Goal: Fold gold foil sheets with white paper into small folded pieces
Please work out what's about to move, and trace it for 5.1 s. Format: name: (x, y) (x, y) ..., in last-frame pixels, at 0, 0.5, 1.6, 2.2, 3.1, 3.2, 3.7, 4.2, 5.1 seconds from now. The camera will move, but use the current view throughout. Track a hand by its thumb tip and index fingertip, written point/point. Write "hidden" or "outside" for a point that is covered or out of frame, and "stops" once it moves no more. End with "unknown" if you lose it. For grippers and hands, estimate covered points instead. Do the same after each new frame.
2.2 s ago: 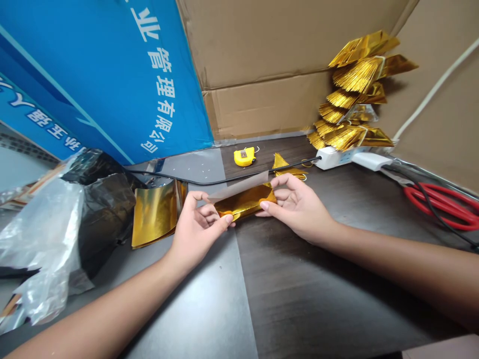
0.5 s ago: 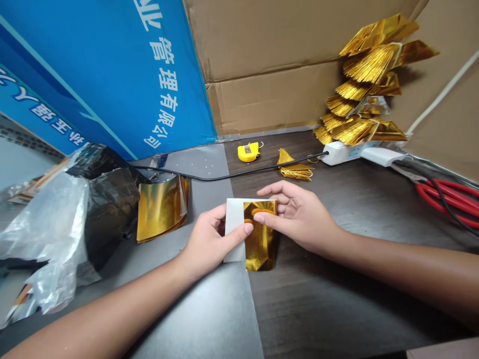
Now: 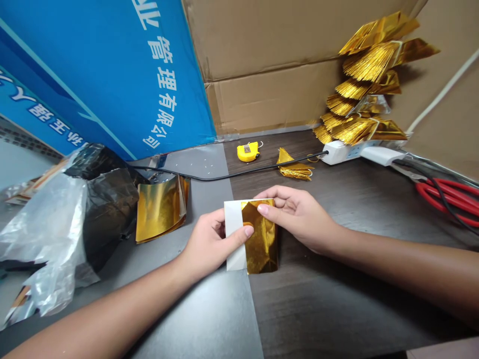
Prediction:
gold foil sheet with white paper backing: (252, 235) (254, 237) (255, 239) (255, 241) (253, 258) (253, 258) (256, 260) (255, 265) (234, 243)
left hand: (256, 228)/(256, 218) (256, 230)/(256, 227) (258, 231)/(258, 229) (258, 231)/(256, 231) (253, 223)/(245, 235) (254, 223)/(245, 237) (252, 221)/(247, 233) (252, 220)/(249, 228) (224, 200)/(221, 205)
right hand: (253, 211)/(255, 206) (252, 216)/(259, 215) (252, 208)/(259, 218) (253, 210)/(259, 218) (247, 228)/(256, 232) (247, 228)/(256, 232) (246, 229)/(258, 234) (248, 235)/(276, 240) (248, 253)/(271, 259)

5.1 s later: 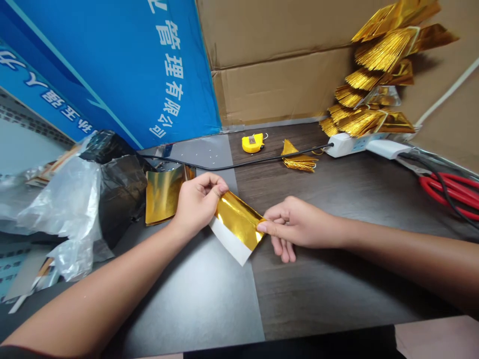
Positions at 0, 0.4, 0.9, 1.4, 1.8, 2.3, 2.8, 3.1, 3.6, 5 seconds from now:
gold foil sheet with white paper backing: (237, 225) (245, 240) (253, 225) (252, 211) (252, 212) (254, 215) (253, 215) (254, 213) (252, 209) (253, 209)
left hand: (229, 186)/(226, 191) (241, 199)/(239, 204) (256, 212)/(252, 207) (264, 253)/(241, 236) (253, 244)/(235, 230) (250, 243)/(246, 233) (248, 235)/(247, 232) (248, 235)/(244, 230) (246, 226)/(243, 229) (243, 221)/(229, 231)
right hand: (250, 233)/(272, 241) (266, 203)/(275, 210) (267, 212)/(253, 197) (268, 216)/(265, 210) (271, 230)/(263, 225) (267, 235)/(269, 233) (271, 233)/(276, 235) (270, 230)/(277, 234) (270, 224)/(274, 230) (268, 215)/(284, 221)

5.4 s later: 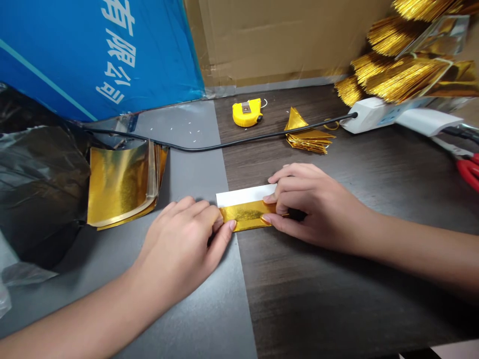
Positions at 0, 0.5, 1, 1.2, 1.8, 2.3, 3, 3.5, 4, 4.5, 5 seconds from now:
left hand: (231, 222)/(212, 239) (227, 221)/(207, 240) (227, 220)/(208, 238) (227, 221)/(209, 239) (225, 221)/(209, 224) (237, 242)/(258, 231) (239, 249)/(258, 229) (242, 250)/(249, 236) (229, 261)/(249, 239) (220, 260)/(235, 241) (238, 227)/(231, 200)
right hand: (267, 213)/(287, 221) (266, 213)/(288, 221) (267, 214)/(288, 221) (268, 215)/(291, 221) (267, 215)/(279, 217) (266, 215)/(264, 219) (274, 222)/(265, 221) (281, 270)/(247, 234) (283, 289)/(262, 232) (286, 273)/(272, 227) (269, 227)/(283, 232)

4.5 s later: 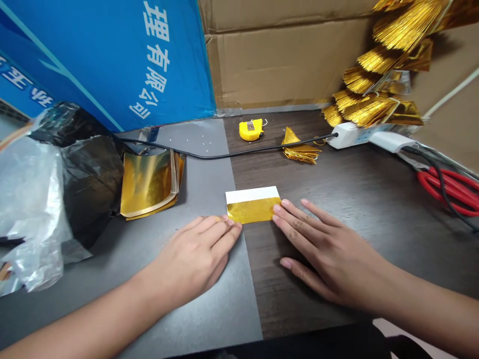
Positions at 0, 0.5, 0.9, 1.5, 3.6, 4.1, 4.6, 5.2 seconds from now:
left hand: (230, 244)/(241, 230) (243, 221)/(238, 199) (241, 222)/(234, 202) (243, 219)/(239, 214) (236, 227)/(249, 222) (236, 230)/(248, 224) (239, 239)/(248, 223) (238, 220)/(246, 216)
right hand: (283, 254)/(271, 219) (269, 220)/(281, 225) (269, 219)/(262, 197) (269, 219)/(271, 207) (283, 219)/(284, 226) unknown

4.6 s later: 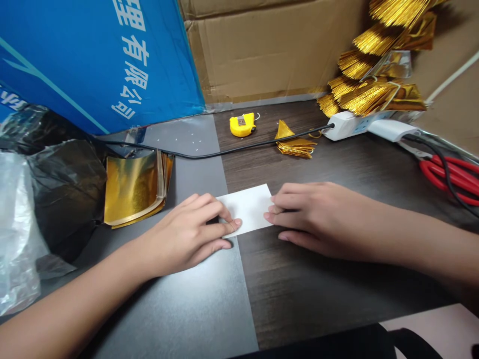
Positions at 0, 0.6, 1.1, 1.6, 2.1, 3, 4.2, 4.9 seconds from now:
left hand: (231, 244)/(241, 226) (230, 223)/(238, 218) (227, 218)/(237, 213) (231, 223)/(236, 217) (227, 231)/(235, 227) (232, 229)/(234, 227) (228, 226)/(236, 224) (228, 228)/(240, 223)
right hand: (281, 231)/(273, 227) (265, 213)/(263, 215) (266, 208)/(258, 211) (268, 209)/(260, 211) (279, 221)/(265, 220) (270, 221)/(267, 219) (270, 219)/(264, 219) (271, 218)/(260, 219)

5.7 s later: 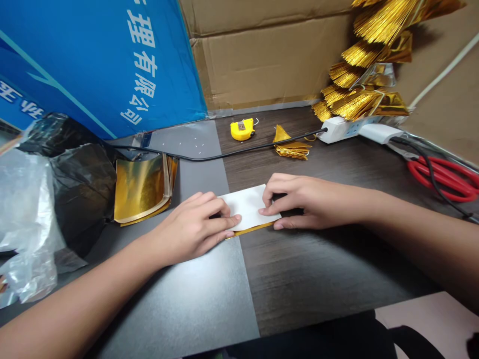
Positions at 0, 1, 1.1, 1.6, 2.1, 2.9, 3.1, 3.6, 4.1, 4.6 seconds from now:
left hand: (231, 233)/(241, 221) (238, 226)/(236, 221) (237, 225)/(234, 221) (238, 223)/(235, 221) (243, 228)/(235, 223) (242, 230)/(239, 228) (241, 232)/(240, 229) (241, 238)/(246, 233) (238, 226)/(242, 226) (234, 230)/(242, 230)
right hand: (274, 227)/(264, 221) (267, 226)/(262, 214) (266, 227)/(263, 214) (265, 219)/(265, 217) (264, 226)/(266, 218) (268, 227)/(268, 222) (269, 227)/(268, 224) (270, 228)/(268, 226) (267, 224)/(266, 220) (268, 215)/(266, 220)

